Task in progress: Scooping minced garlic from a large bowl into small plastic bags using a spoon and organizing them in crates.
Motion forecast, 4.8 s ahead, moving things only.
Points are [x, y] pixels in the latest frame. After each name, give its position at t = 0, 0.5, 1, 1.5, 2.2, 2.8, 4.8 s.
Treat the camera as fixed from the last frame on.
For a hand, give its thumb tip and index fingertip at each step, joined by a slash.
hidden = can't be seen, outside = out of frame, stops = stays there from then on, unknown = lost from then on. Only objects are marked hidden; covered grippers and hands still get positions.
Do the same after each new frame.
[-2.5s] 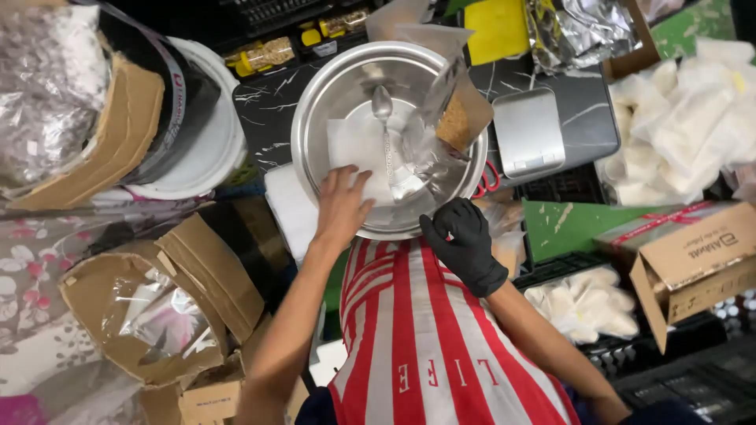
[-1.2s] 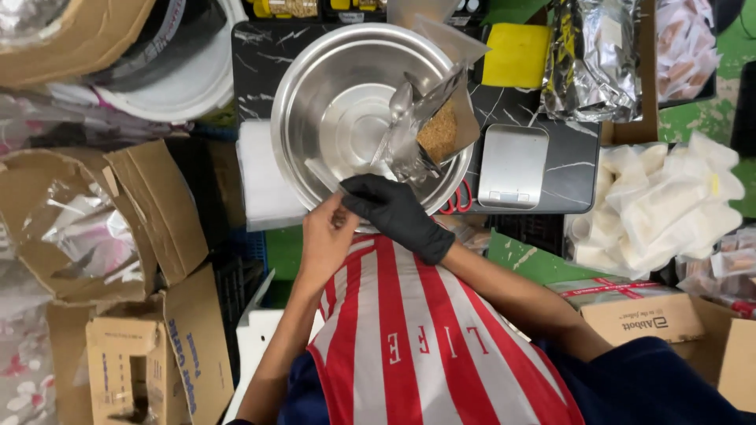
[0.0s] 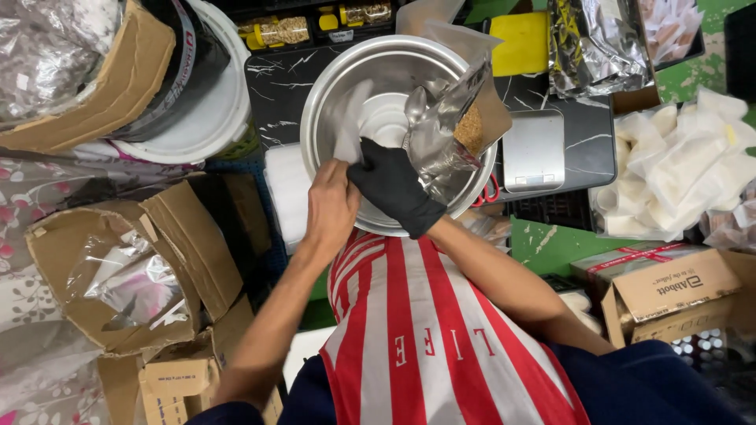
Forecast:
translucent plastic pouch: [350, 124] [356, 135] [342, 121] [299, 85] [337, 117] [331, 127] [371, 166]
left hand: [348, 182]/[353, 183] [364, 196]/[352, 199] [352, 165]/[352, 174] [327, 158]/[332, 114] [297, 109]/[266, 95] [269, 103]/[259, 113] [373, 192]/[385, 122]
right hand: [353, 166]/[353, 151] [365, 184]/[363, 175] [371, 134]/[378, 106] [352, 129]/[357, 138] [396, 110]/[396, 137] [395, 147]/[380, 155] unknown

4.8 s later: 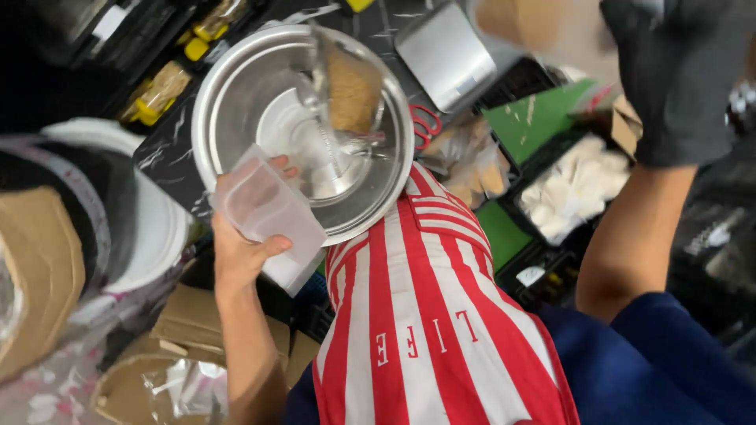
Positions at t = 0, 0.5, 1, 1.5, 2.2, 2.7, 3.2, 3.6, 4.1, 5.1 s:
translucent plastic pouch: [269, 218] [326, 167] [352, 169] [362, 169] [304, 223] [274, 289] [280, 283] [282, 242] [330, 192] [290, 146]
metal spoon: [317, 118] [317, 118] [317, 118] [317, 118] [317, 118] [320, 106] [304, 153] [433, 95] [396, 89] [408, 73]
translucent pouches filled with garlic: hidden [492, 181] [481, 145] [473, 161] stops
left hand: [285, 246]/[256, 163] [330, 209]/[288, 116] [356, 212]/[299, 128] [366, 225]/[314, 134] [338, 228]/[255, 189] [308, 311]/[232, 290] [299, 320]/[219, 242] [254, 271]/[241, 193] [276, 190]/[295, 135] [344, 174]/[256, 113]

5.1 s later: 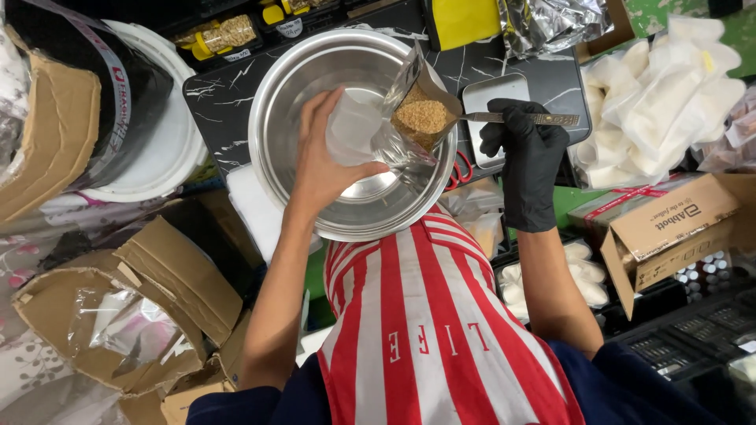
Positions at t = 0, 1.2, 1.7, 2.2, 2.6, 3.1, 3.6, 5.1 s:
translucent plastic pouch: [354, 132] [371, 141] [365, 137] [358, 125] [367, 124] [364, 128] [356, 148] [352, 138]
metal spoon: [478, 117] [435, 122] [467, 124] [484, 122] [476, 131] [432, 129] [441, 113] [483, 137]
left hand: [389, 177]/[339, 91] [396, 182]/[364, 105] [393, 172]/[355, 101] [388, 165]/[342, 86] [400, 158]/[359, 85] [392, 158]/[347, 90] [386, 187]/[354, 126] [381, 165]/[337, 99]
right hand: [510, 112]/[499, 102] [435, 122]/[426, 109] [486, 122]/[469, 110] [521, 127]/[506, 115] [521, 131]/[496, 120] [457, 148]/[441, 126] [438, 106]/[440, 103] [538, 151]/[530, 143]

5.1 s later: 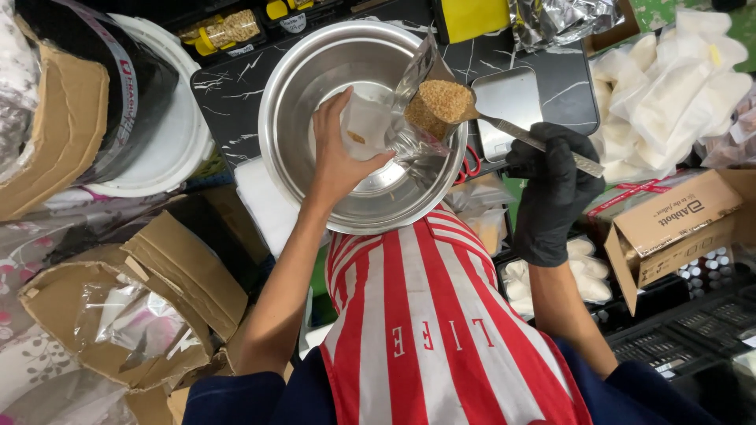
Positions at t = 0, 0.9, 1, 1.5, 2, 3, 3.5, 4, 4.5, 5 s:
translucent plastic pouch: [366, 128] [354, 113] [354, 113] [345, 114] [347, 118] [367, 122] [371, 122] [352, 129] stops
metal spoon: [502, 124] [517, 124] [510, 121] [457, 96] [476, 101] [497, 97] [436, 136] [463, 102] [473, 102] [487, 91]
left hand: [392, 157]/[350, 89] [384, 149]/[324, 97] [384, 161]/[329, 119] [414, 172]/[380, 137] [395, 167]/[325, 142] [393, 151]/[341, 81] [395, 148]/[343, 78] [369, 166]/[332, 154] [388, 165]/[342, 147] [380, 165]/[305, 94]
right hand: [556, 139]/[546, 132] [566, 139]/[543, 125] [555, 128]/[532, 117] [448, 88]/[452, 94] [510, 70]/[492, 85] [565, 64]/[538, 81] [445, 140]/[427, 126] [464, 99]/[458, 91] [501, 70]/[494, 94] [538, 58]/[514, 77]

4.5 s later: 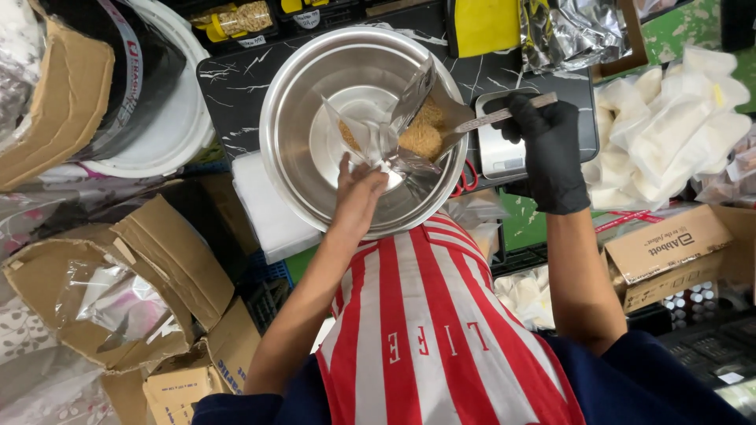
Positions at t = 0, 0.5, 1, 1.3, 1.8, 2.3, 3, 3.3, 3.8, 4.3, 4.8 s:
translucent plastic pouch: [357, 133] [355, 135] [357, 138] [375, 138] [355, 135] [351, 136] [354, 140] [352, 136] [380, 137] [369, 129] [364, 123]
metal spoon: [478, 122] [493, 113] [517, 117] [487, 123] [470, 128] [445, 122] [489, 112] [500, 114] [507, 115] [449, 151] [459, 118]
left hand: [388, 174]/[345, 151] [381, 173]/[313, 96] [383, 162]/[335, 100] [398, 168]/[353, 99] [383, 162]/[324, 98] [399, 189]/[378, 163] [387, 177]/[309, 118] [376, 156]/[328, 101] [399, 168]/[364, 100] [386, 160]/[351, 92] [397, 180]/[370, 159]
right hand: [508, 94]/[499, 116] [546, 88]/[521, 103] [586, 89]/[576, 107] [543, 91]/[525, 116] [490, 137]/[489, 137] [444, 125]/[443, 119] [537, 87]/[517, 95] [552, 89]/[540, 109] [577, 84]/[551, 103] [447, 147]/[445, 150] [463, 109]/[469, 110]

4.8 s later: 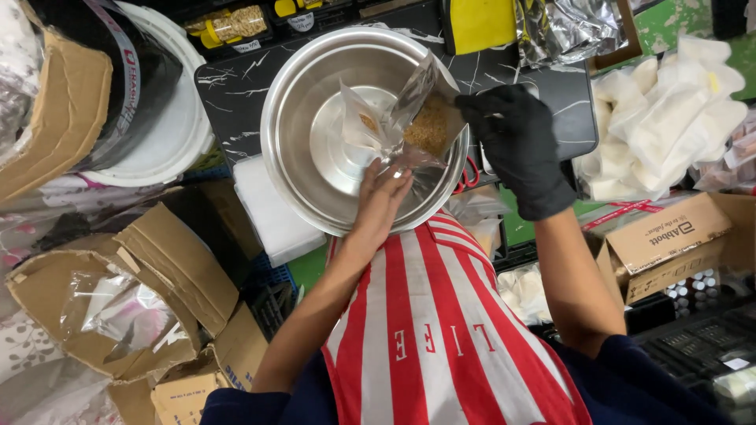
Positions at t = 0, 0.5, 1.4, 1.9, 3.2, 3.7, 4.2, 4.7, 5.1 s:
translucent plastic pouch: [364, 120] [364, 120] [364, 139] [379, 139] [353, 132] [357, 131] [357, 127] [373, 138] [390, 128]
metal spoon: [463, 111] [480, 110] [504, 104] [525, 107] [446, 115] [481, 107] [497, 107] [533, 105] [488, 118]
left hand: [400, 176]/[372, 156] [411, 182]/[357, 156] [387, 157]/[346, 103] [401, 164]/[362, 101] [390, 174]/[355, 156] [395, 164]/[309, 112] [391, 146]/[329, 94] [396, 162]/[349, 104] [412, 164]/[365, 95]
right hand: [467, 101]/[473, 103] [515, 76]/[510, 86] [569, 74]/[543, 90] [600, 78]/[579, 95] [439, 121]/[442, 114] [514, 82]/[512, 88] [549, 83]/[531, 98] [606, 80]/[587, 104] [552, 93]/[531, 103]

